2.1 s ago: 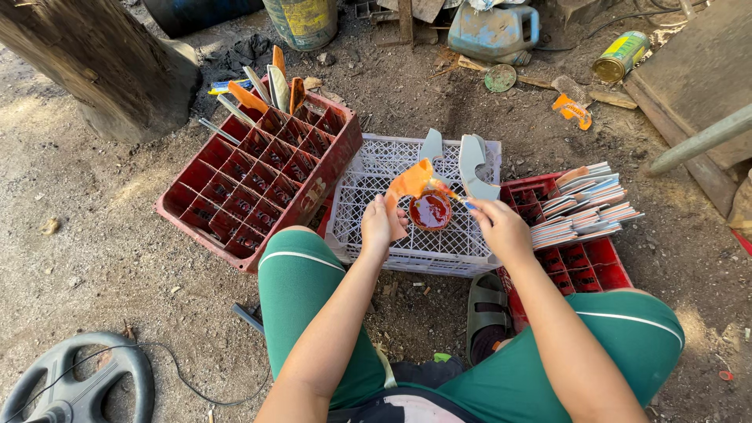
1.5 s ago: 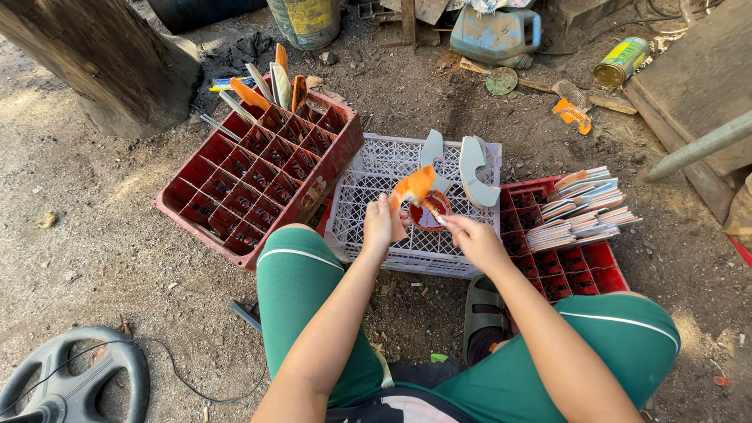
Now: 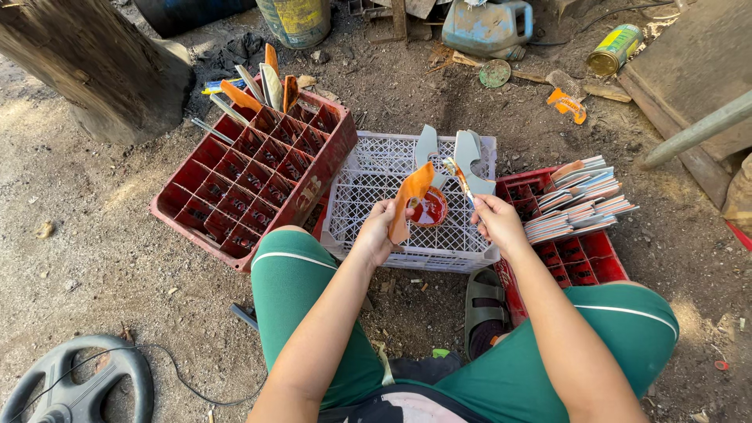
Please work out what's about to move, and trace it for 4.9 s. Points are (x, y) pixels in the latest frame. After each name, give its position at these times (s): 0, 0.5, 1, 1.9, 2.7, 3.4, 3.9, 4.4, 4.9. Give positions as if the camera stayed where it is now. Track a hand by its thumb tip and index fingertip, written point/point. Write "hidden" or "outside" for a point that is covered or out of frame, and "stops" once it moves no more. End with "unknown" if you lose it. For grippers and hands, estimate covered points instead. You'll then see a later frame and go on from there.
orange curved flat piece: (407, 196) (417, 198) (415, 195) (423, 199) (412, 195) (409, 192) (419, 200) (422, 205) (413, 194)
blue-handled paintbrush: (468, 193) (449, 211) (457, 203) (453, 205) (470, 193) (442, 217) (446, 212) (455, 204) (439, 221)
left hand: (394, 204)/(400, 204) (402, 229)/(400, 209) (399, 230)/(397, 207) (407, 232)/(407, 212) (405, 231)/(398, 208) (398, 221)/(396, 209) (407, 227)/(405, 212) stops
right hand: (478, 202)/(470, 202) (458, 213)/(460, 204) (460, 213)/(463, 204) (458, 209)/(461, 202) (473, 203)/(476, 204) (446, 220)/(452, 214) (454, 214)/(460, 210) (453, 213)/(460, 210) (446, 224)/(450, 219)

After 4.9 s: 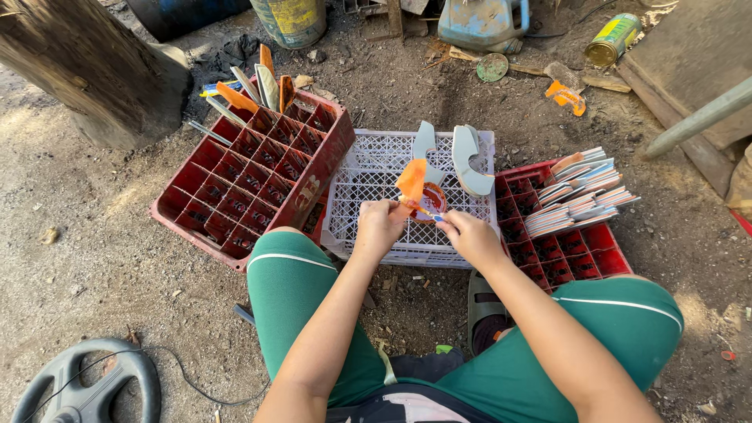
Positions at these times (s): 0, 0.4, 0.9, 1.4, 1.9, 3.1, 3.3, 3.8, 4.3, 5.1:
orange curved flat piece: (410, 192) (412, 191) (415, 192) (399, 192) (396, 186) (403, 193) (404, 195) (398, 182) (429, 186) (438, 211)
blue-handled paintbrush: (437, 217) (465, 191) (455, 195) (467, 193) (451, 205) (431, 217) (445, 204) (452, 209) (478, 181) (477, 179)
left hand: (405, 221)/(400, 205) (411, 221)/(403, 205) (411, 221)/(405, 206) (386, 198)/(400, 196) (380, 194)/(391, 200) (378, 191)/(391, 202) (377, 193)/(392, 201) (392, 201)/(398, 205) (427, 242)/(427, 208) (407, 227)/(410, 205)
right hand: (444, 220)/(449, 215) (473, 197)/(473, 202) (461, 203)/(463, 202) (470, 198)/(462, 200) (453, 211)/(459, 207) (433, 223)/(437, 215) (441, 214)/(446, 207) (433, 222)/(432, 226) (468, 194)/(466, 199) (469, 188)/(472, 200)

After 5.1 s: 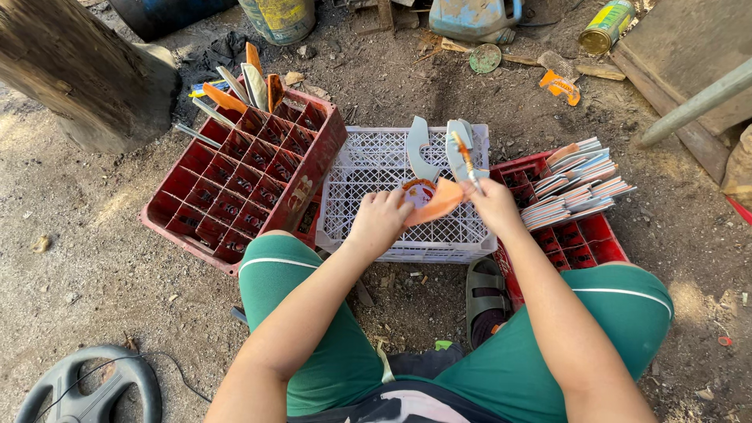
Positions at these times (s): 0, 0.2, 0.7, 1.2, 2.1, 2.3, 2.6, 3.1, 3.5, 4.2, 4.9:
orange curved flat piece: (434, 208) (405, 193) (401, 191) (408, 191) (415, 202) (415, 202) (411, 196) (410, 195) (403, 190) (414, 200) (398, 193)
blue-handled paintbrush: (472, 174) (460, 192) (440, 206) (450, 198) (455, 195) (443, 202) (449, 201) (452, 200) (438, 214) (461, 194) (468, 186)
left hand: (402, 225)/(405, 203) (391, 222)/(386, 201) (385, 217)/(384, 202) (389, 217)/(390, 201) (392, 218)/(394, 208) (394, 219)/(394, 209) (391, 215)/(392, 203) (390, 213)/(390, 200) (381, 213)/(384, 197) (384, 216)/(392, 203) (397, 203)/(398, 195)
right hand: (464, 184)/(468, 196) (465, 198)/(469, 203) (443, 215)/(444, 206) (449, 211)/(449, 204) (453, 205)/(454, 196) (451, 205)/(452, 196) (450, 208)/(451, 200) (459, 203)/(460, 194) (444, 220)/(444, 210) (460, 199)/(463, 191) (469, 191)/(473, 182)

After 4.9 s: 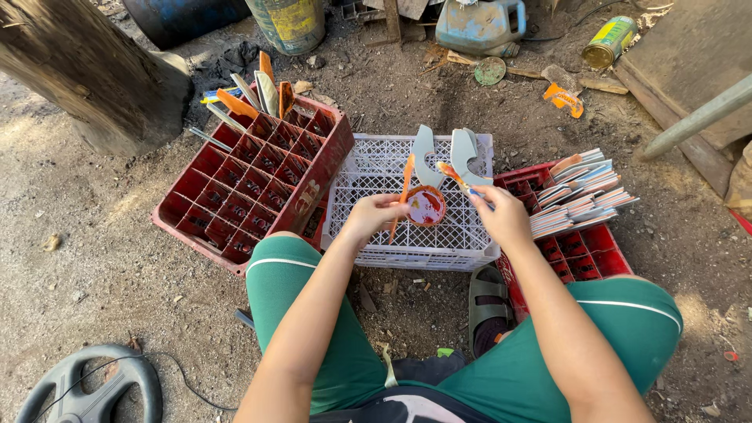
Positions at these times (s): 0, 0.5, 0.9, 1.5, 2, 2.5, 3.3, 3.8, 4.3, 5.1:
blue-handled paintbrush: (471, 192) (443, 202) (460, 191) (448, 211) (454, 197) (441, 206) (452, 203) (439, 204) (455, 192) (451, 197)
left hand: (402, 206)/(402, 199) (395, 203)/(415, 203) (398, 205)/(416, 205) (385, 203)/(404, 204) (395, 205)/(415, 206) stops
right hand: (473, 196)/(476, 187) (449, 205)/(450, 196) (451, 204)/(455, 198) (454, 214)/(460, 214) (448, 207)/(452, 202) (446, 208)/(449, 203) (459, 201)/(453, 213) (444, 210)/(448, 206) (454, 205)/(458, 202) (459, 204)/(459, 198)

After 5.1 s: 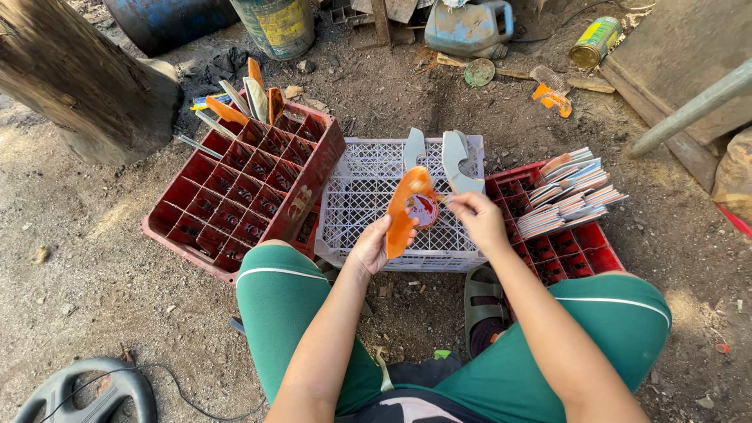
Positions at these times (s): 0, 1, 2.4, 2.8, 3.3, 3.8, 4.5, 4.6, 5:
orange curved flat piece: (401, 209) (400, 211) (400, 213) (400, 212) (407, 223) (408, 226) (391, 206) stops
blue-handled paintbrush: (445, 200) (450, 198) (442, 207) (436, 213) (456, 204) (439, 210) (445, 199) (457, 191) (457, 189)
left hand: (389, 212)/(408, 210) (388, 216)/(409, 214) (387, 215)/(407, 214) (385, 212)/(405, 212) (394, 221)/(416, 226) (397, 221)/(417, 226) (377, 209)/(400, 206) stops

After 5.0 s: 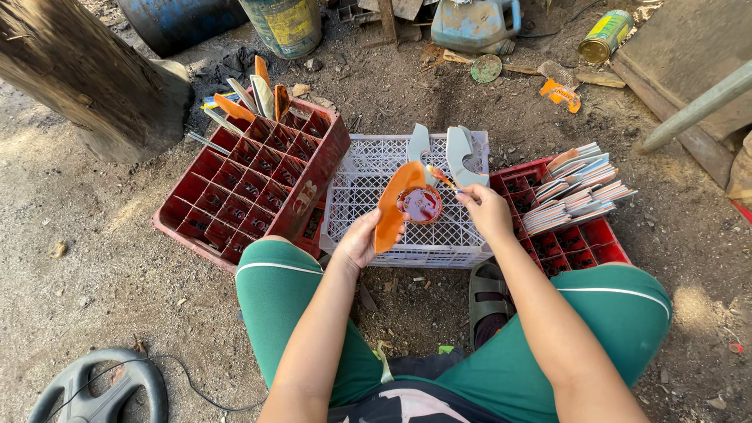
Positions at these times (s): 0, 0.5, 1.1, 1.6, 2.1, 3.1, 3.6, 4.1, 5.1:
orange curved flat piece: (390, 203) (273, 155) (180, 121) (196, 129) (190, 125) (177, 115) (140, 102) stops
blue-handled paintbrush: (457, 189) (438, 209) (424, 206) (390, 180) stops
gray curved flat piece: (416, 148) (416, 148) (416, 148) (416, 148) (416, 148) (416, 148) (416, 148) (416, 148) (374, 136)
left hand: (379, 208)/(399, 205) (276, 188)/(271, 145) (187, 148)/(193, 135) (204, 144)/(209, 130) (205, 152)/(202, 102) (224, 124)/(196, 76) (190, 68)/(163, 44) (318, 94)/(296, 56) (347, 163)/(341, 153)
right hand: (458, 199)/(460, 193) (451, 209)/(453, 205) (438, 209)/(447, 193) (375, 164)/(378, 158) (374, 166)/(377, 161) (249, 135)/(255, 132) (282, 128)/(286, 125) (434, 122)/(438, 118) (385, 142)/(381, 149)

